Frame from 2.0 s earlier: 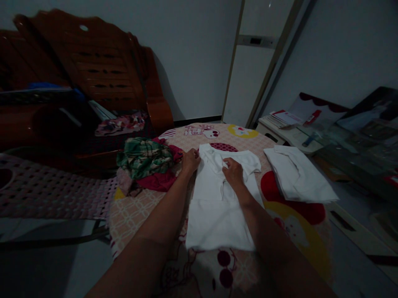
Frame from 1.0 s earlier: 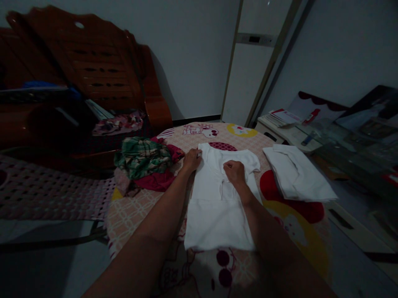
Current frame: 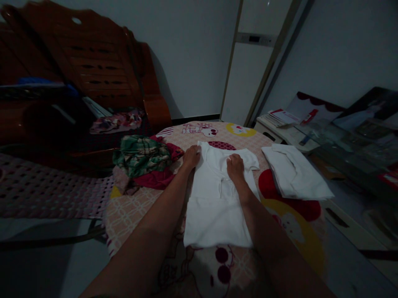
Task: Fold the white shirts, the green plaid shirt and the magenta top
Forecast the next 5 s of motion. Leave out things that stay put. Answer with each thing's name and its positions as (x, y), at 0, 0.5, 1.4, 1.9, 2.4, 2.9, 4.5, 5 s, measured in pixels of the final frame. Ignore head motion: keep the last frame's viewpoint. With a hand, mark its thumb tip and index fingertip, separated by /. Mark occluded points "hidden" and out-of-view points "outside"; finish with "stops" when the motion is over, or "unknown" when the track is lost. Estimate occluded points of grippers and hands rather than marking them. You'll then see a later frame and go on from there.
white shirt: (218, 195) (219, 194) (222, 195) (223, 195) (223, 195) (223, 195) (226, 196) (227, 196)
left hand: (197, 154)/(201, 148) (210, 159)/(210, 150) (213, 160)/(213, 151) stops
right hand: (228, 160)/(225, 159) (228, 162)/(228, 158) (244, 168)/(236, 164) (235, 178)/(229, 177) (232, 180)/(228, 177) (229, 185)/(228, 185) unknown

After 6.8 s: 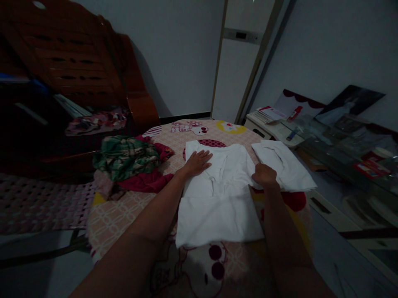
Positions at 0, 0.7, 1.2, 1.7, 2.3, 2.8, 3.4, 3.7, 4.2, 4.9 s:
left hand: (210, 164)/(212, 156) (218, 157)/(219, 150) (218, 159)/(217, 150) (210, 161)/(213, 154) (204, 161)/(210, 155) (204, 159)/(209, 154) (203, 159)/(206, 155) (203, 159)/(206, 154) (213, 165)/(213, 156) (213, 165)/(213, 156)
right hand: (256, 174)/(256, 171) (233, 149)/(233, 143) (248, 146)/(244, 144) unknown

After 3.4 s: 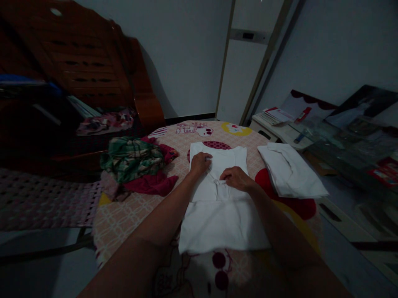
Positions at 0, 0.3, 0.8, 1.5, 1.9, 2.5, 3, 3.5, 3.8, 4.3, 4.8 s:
white shirt: (221, 198) (221, 198) (222, 198) (224, 198) (223, 197) (222, 193) (223, 195) (223, 179) (221, 177) (220, 175) (221, 174)
left hand: (208, 161)/(211, 157) (208, 162)/(211, 156) (217, 167)/(218, 158) (218, 167)/(218, 158) (216, 166)/(218, 158) (211, 197)/(210, 197) (204, 211)/(206, 207) (205, 156)/(207, 154) (205, 157)/(207, 156) (202, 155)/(205, 147) (190, 173)/(190, 170)
right hand: (229, 182)/(220, 182) (224, 187)/(221, 190) (226, 172)/(224, 176) (241, 148)/(237, 148) (238, 157)/(234, 154) (237, 203)/(232, 193) (241, 206)/(241, 205) (241, 159)/(237, 156) (237, 160)/(235, 157) (234, 157)/(230, 152) (253, 177)/(253, 182)

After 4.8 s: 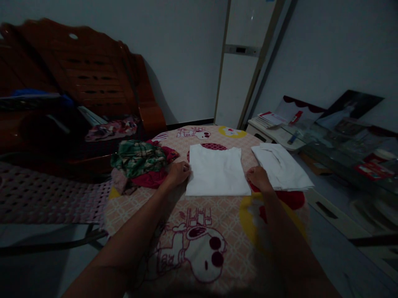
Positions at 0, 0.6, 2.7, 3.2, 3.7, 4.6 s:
white shirt: (217, 171) (216, 171) (217, 174) (217, 172) (218, 180) (218, 180)
left hand: (190, 172)/(190, 168) (193, 181)/(191, 171) unknown
right hand: (247, 174)/(247, 179) (245, 189)/(252, 189) (238, 149)/(240, 149) (240, 146)/(243, 146) (249, 165)/(248, 170) (245, 164)/(242, 165)

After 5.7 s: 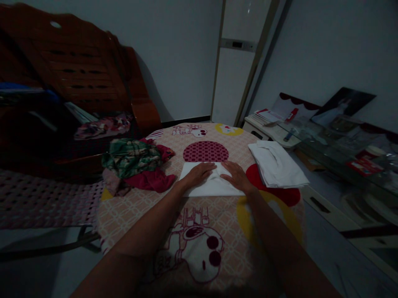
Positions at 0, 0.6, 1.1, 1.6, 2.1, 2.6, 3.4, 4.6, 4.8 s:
white shirt: (213, 180) (213, 181) (213, 181) (212, 180) (212, 180) (213, 180) (213, 179) (238, 162) (263, 157)
left hand: (212, 171)/(217, 167) (215, 181)/(220, 171) (214, 180)/(215, 180) (211, 166)/(214, 162) (207, 167)/(210, 165) (186, 164)/(192, 162) (191, 167)/(185, 169) (215, 145)/(215, 143) (240, 132)/(242, 128)
right hand: (220, 175)/(219, 164) (219, 177)/(219, 164) (222, 174)/(219, 164) (220, 177)/(216, 168) (223, 174)/(219, 166) (237, 168)/(237, 165) (235, 167)/(237, 159) (265, 162)/(267, 154) (288, 163)/(286, 159)

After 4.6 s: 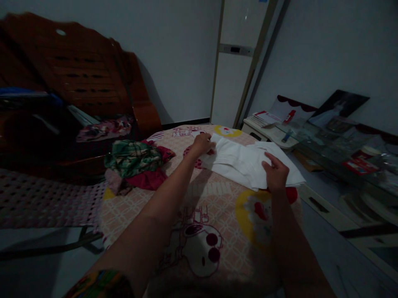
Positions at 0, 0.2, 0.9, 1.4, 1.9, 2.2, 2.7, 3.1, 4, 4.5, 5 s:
white shirt: (236, 161) (261, 156) (279, 165) (275, 162) stops
green plaid shirt: (132, 159) (132, 159) (132, 159) (132, 159) (134, 157) (135, 155) (192, 166) (194, 168) (196, 167) (213, 164) (206, 162)
left hand: (214, 146)/(214, 144) (238, 133)/(240, 129) (263, 149)/(268, 135) (198, 150)/(200, 143) (144, 153)/(142, 152) (176, 144)/(176, 145) (197, 153)/(199, 152) (174, 159)/(176, 156) (177, 157)/(178, 157) (192, 169)/(197, 164) (195, 150)/(193, 153)
right hand: (263, 162)/(264, 154) (284, 163)/(283, 159) (302, 174)/(308, 170) (226, 163)/(223, 162) (222, 164)/(220, 164) (220, 161)/(219, 164) (219, 165)/(217, 163) (237, 160)/(237, 155) (219, 159)/(217, 159) (242, 154)/(241, 153) (210, 172)/(210, 169)

